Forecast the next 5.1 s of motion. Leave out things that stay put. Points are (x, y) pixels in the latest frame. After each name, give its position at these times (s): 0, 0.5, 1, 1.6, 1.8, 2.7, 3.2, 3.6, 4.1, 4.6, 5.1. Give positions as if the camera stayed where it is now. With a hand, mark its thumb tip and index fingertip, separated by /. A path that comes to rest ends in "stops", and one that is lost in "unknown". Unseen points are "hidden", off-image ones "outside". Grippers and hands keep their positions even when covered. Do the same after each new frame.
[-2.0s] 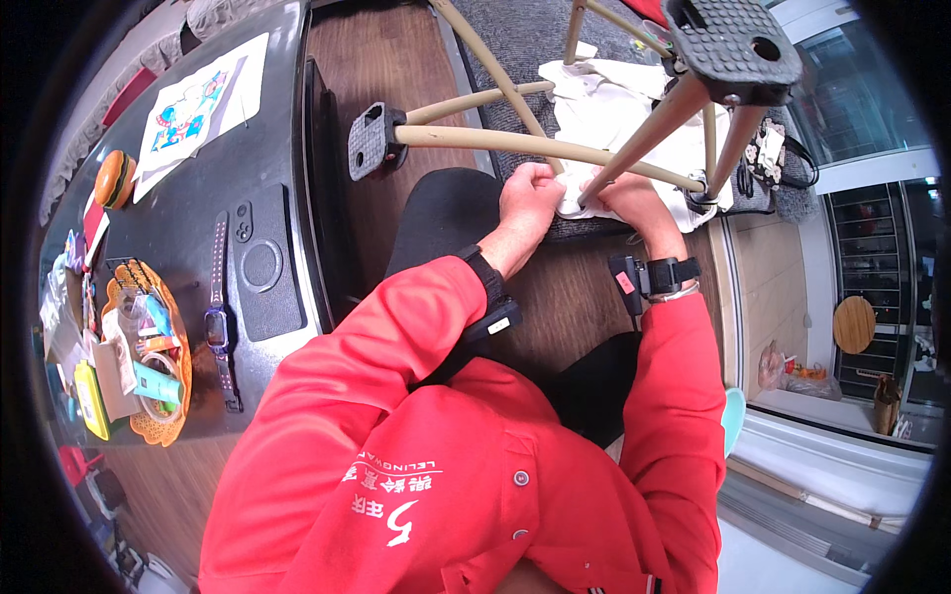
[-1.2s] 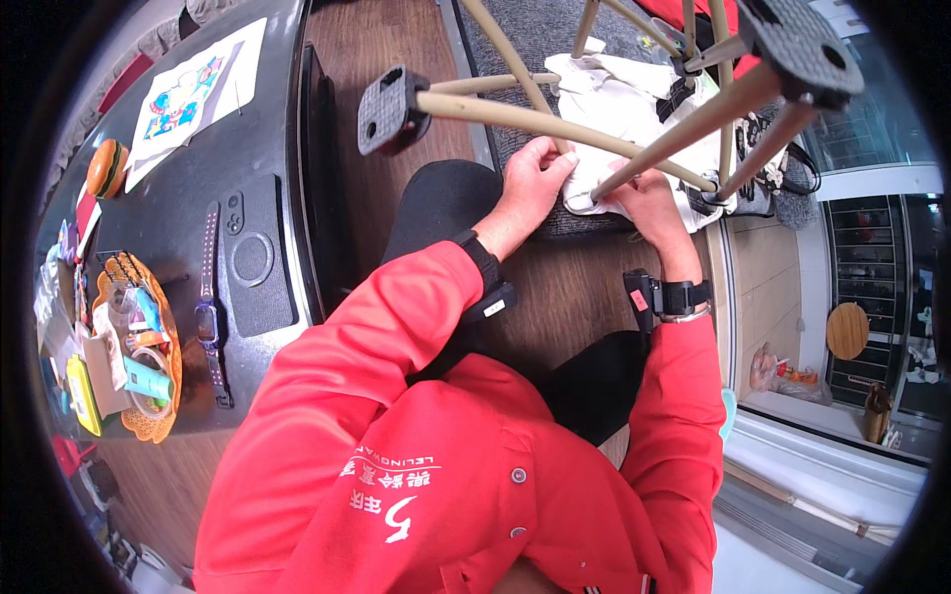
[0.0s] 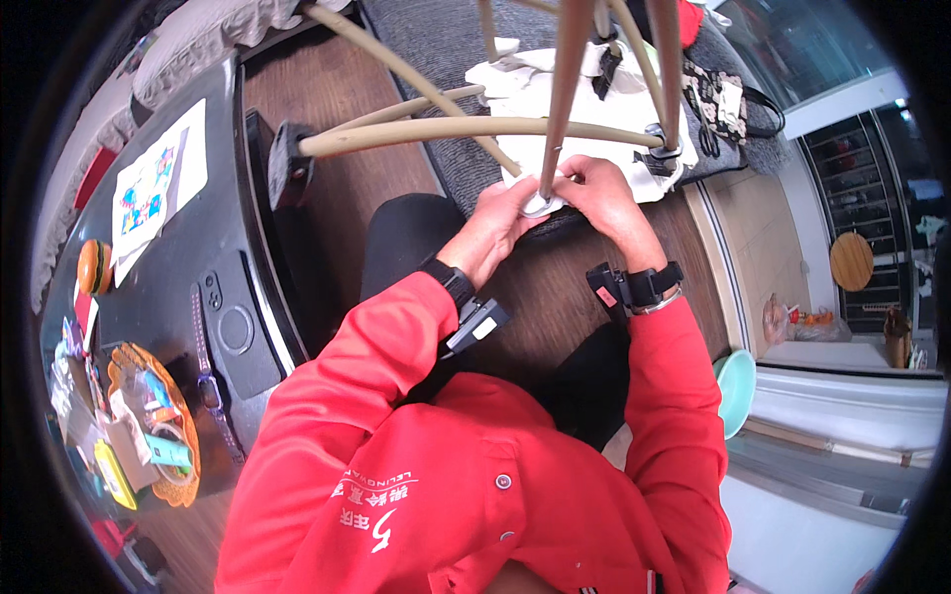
tan folding chair frame: (513, 125) (480, 122) (451, 38) (430, 69) (441, 65) (448, 68) (444, 66) (434, 53) (438, 120) (450, 50) (414, 100)
white fabric seat cover: (587, 107) (581, 108) (602, 103) (602, 115) (606, 114) (609, 117) (608, 116) (604, 113) (594, 118) stops
left hand: (538, 173)/(546, 176) (525, 181)/(533, 181) (516, 185)/(517, 182) (514, 180)/(518, 188) (519, 181)/(521, 188) (533, 178)/(535, 184) (520, 178)/(530, 184) (490, 148)/(527, 173) (530, 187)/(537, 185) (526, 187)/(536, 191) (506, 174)/(531, 180)
right hand: (558, 180)/(563, 180) (563, 166)/(562, 147) (539, 165)/(532, 150) (534, 166)/(538, 151) (541, 165)/(544, 155) (556, 164)/(553, 160) (553, 190)/(552, 186) (553, 192)/(548, 190) (568, 201)/(565, 194) (563, 214)/(566, 192) (556, 179)/(559, 174)

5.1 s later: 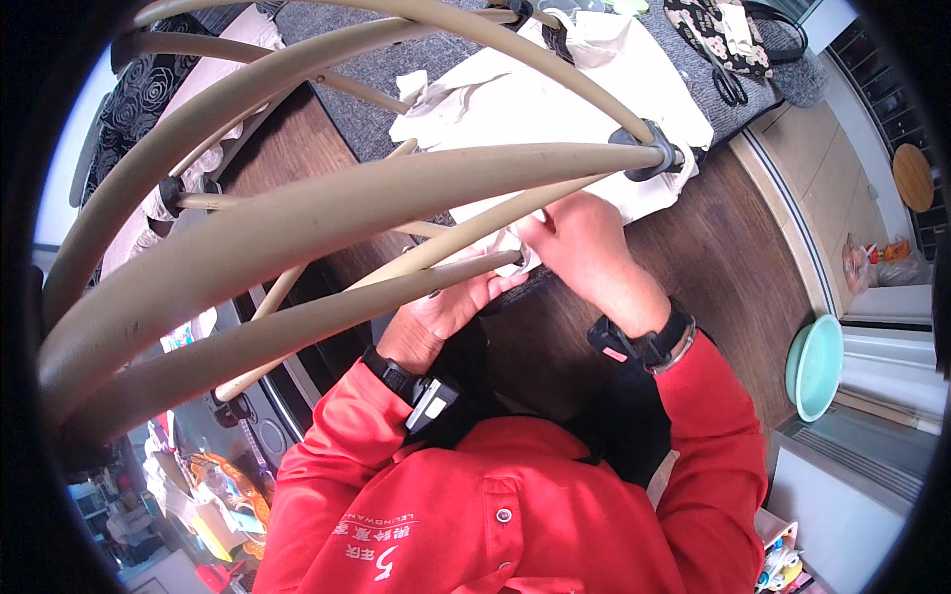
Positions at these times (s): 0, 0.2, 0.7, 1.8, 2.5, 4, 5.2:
tan folding chair frame: (334, 200) (332, 196) (330, 193) (339, 254) (351, 259) (351, 265) (323, 159)
left hand: (466, 235)/(500, 229) (464, 240)/(495, 233) (450, 226)/(495, 222) (477, 232)/(506, 222) (490, 232)/(504, 227) (489, 242)/(495, 238) (494, 216)/(500, 218)
right hand: (526, 221)/(534, 208) (528, 182)/(532, 174) (538, 177)/(543, 170) (539, 282)/(537, 274) (539, 213)/(543, 190) (532, 172)/(537, 171) (553, 171)/(557, 167)

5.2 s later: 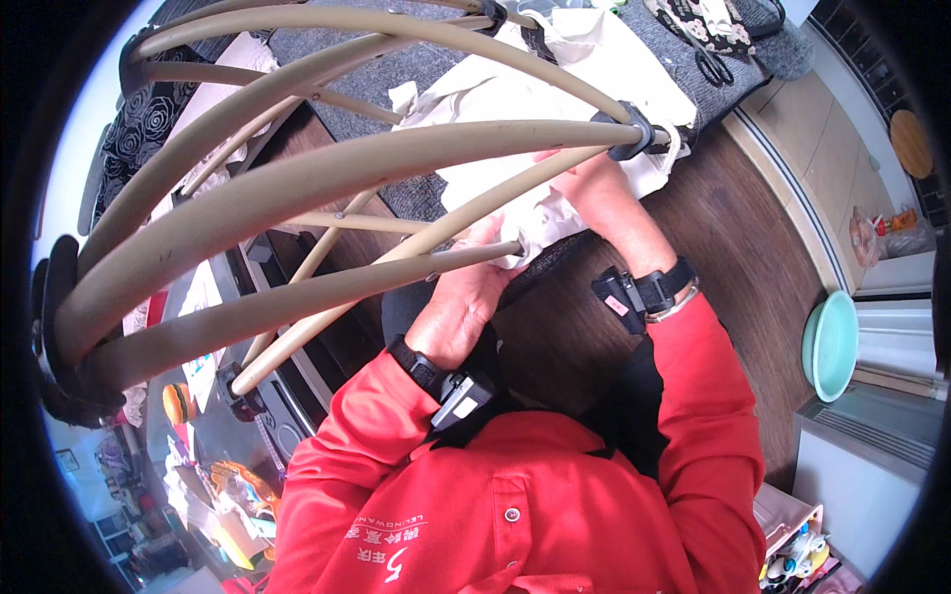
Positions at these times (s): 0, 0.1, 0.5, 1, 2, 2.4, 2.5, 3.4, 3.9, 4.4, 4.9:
tan folding chair frame: (327, 171) (326, 156) (334, 143) (332, 156) (340, 216) (379, 234) (399, 212) (371, 107) (371, 102) (412, 203) (433, 164)
white fabric seat cover: (542, 107) (542, 97) (547, 92) (542, 96) (539, 110) (535, 128) (525, 121) (550, 129) (542, 124) (523, 116) (535, 128)
left hand: (494, 213)/(501, 215) (495, 213)/(503, 216) (501, 214)/(512, 215) (454, 207)/(509, 213) (463, 216)/(509, 219) (468, 206)/(515, 208) (469, 202)/(518, 205) (463, 201)/(515, 208) (471, 216)/(508, 216) (455, 221)/(507, 211) (447, 228)/(508, 222)
right hand: (547, 166)/(551, 162) (557, 161)/(558, 156) (540, 176)/(555, 179) (522, 207)/(528, 187) (503, 201)/(502, 190) (505, 210)/(506, 199) (509, 205)/(509, 188) (500, 188)/(500, 173) (503, 184)/(502, 171) (552, 158)/(548, 154) (502, 285)/(506, 259)

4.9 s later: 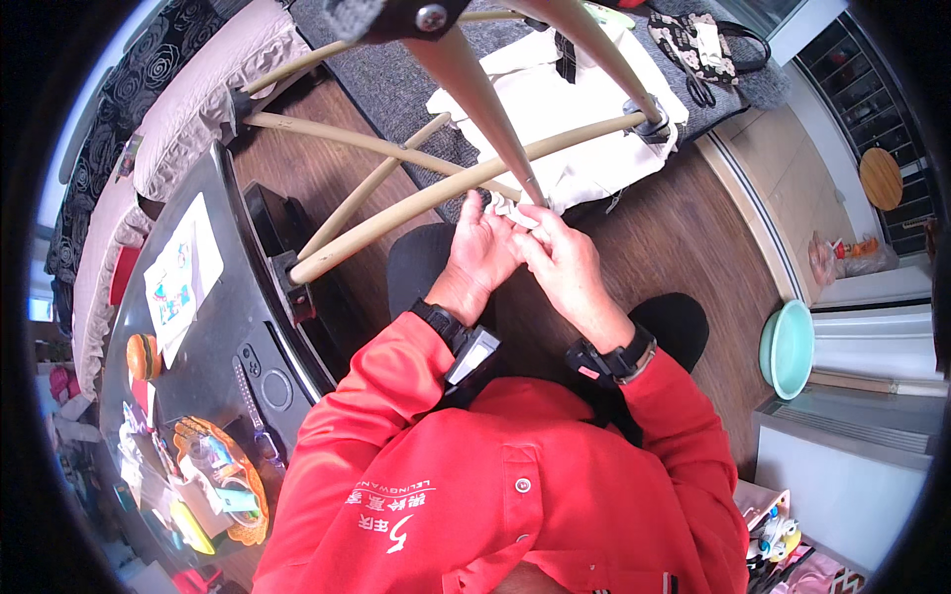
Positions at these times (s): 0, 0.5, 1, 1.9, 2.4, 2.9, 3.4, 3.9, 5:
tan folding chair frame: (468, 126) (473, 128) (474, 120) (460, 105) (449, 108) (434, 118) (425, 73) (418, 75) (417, 57)
left hand: (466, 187)/(523, 188) (498, 197)/(510, 203) (498, 195)/(521, 192) (524, 198)/(536, 193) (531, 188)/(541, 193) (521, 185)/(534, 191) (520, 188)/(526, 191) stops
right hand: (517, 238)/(521, 218) (487, 215)/(512, 208) (522, 226)/(532, 222) (572, 205)/(572, 202) (535, 191)/(552, 196) (552, 175)/(557, 175) (552, 193)/(558, 190) (535, 167)/(539, 160) (523, 183)/(522, 161)

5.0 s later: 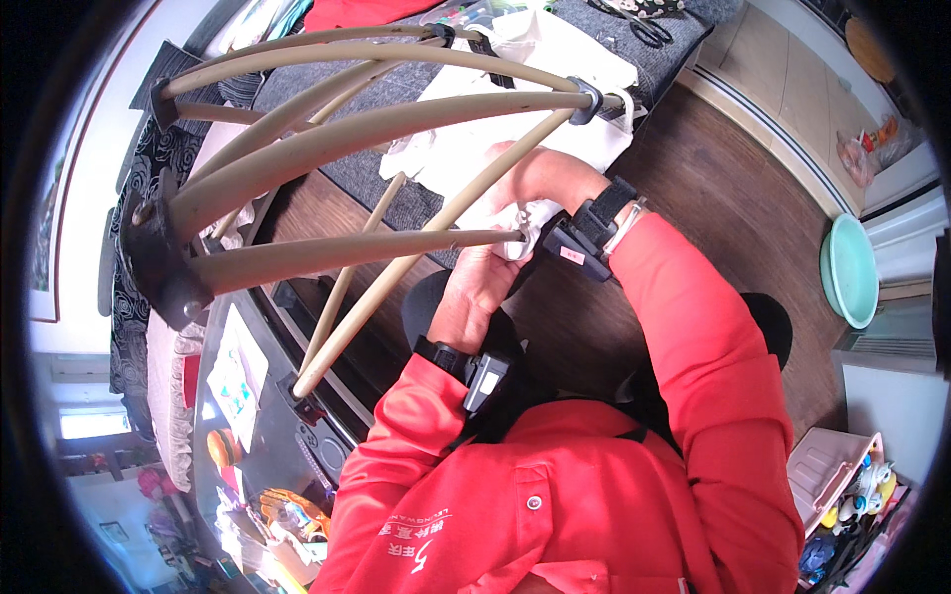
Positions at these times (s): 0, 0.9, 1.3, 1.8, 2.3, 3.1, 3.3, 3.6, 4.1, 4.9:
tan folding chair frame: (349, 134) (340, 130) (346, 132) (342, 132) (347, 126) (354, 124) (353, 121) (353, 124) (350, 129) (342, 159)
left hand: (503, 217)/(510, 210) (495, 217)/(503, 215) (498, 216)/(499, 209) (502, 227)/(513, 219) (472, 206)/(506, 205) (505, 220)/(515, 218) (512, 222)/(514, 219) (512, 220)/(513, 221) (482, 205)/(509, 211) (456, 210)/(511, 212)
right hand: (497, 207)/(491, 185) (474, 181)/(484, 174) (478, 208)/(479, 194) (512, 223)/(507, 219) (530, 238)/(527, 233) (529, 214)/(529, 205) (541, 207)/(538, 192) (537, 233)/(555, 218) (536, 248)/(531, 241) (522, 266)/(526, 252)

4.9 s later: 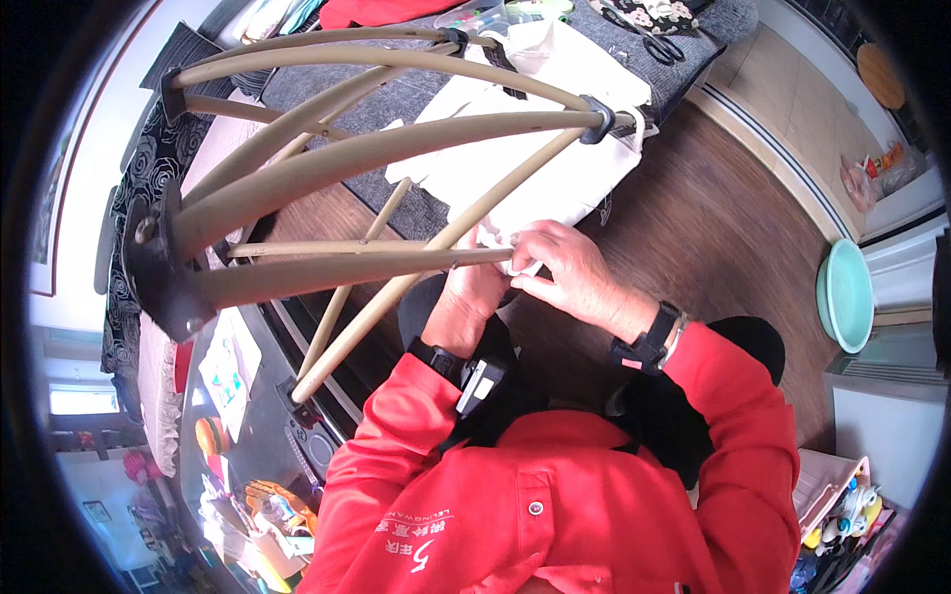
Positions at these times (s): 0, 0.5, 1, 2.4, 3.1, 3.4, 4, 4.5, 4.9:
tan folding chair frame: (349, 156) (355, 246) (357, 240) (357, 227) (354, 220) (349, 185) (355, 172) (354, 178) (346, 146)
white fabric seat cover: (523, 141) (522, 128) (522, 128) (518, 123) (521, 122) (520, 116) (525, 115) (522, 115) (519, 138)
left hand: (459, 214)/(513, 220) (491, 245)/(508, 245) (487, 247)/(506, 246) (504, 249)/(510, 246) (500, 250)/(505, 247) (501, 236)/(509, 235) (486, 257)/(502, 251) (499, 244)/(514, 241) (506, 236)/(513, 235)
right hand: (522, 275)/(526, 261) (540, 264)/(540, 264) (536, 260)/(532, 242) (519, 185)/(515, 176) (523, 246)/(542, 245) (531, 247)/(539, 248) (541, 242)/(547, 245) (530, 234)/(541, 241) (531, 236)/(540, 237)

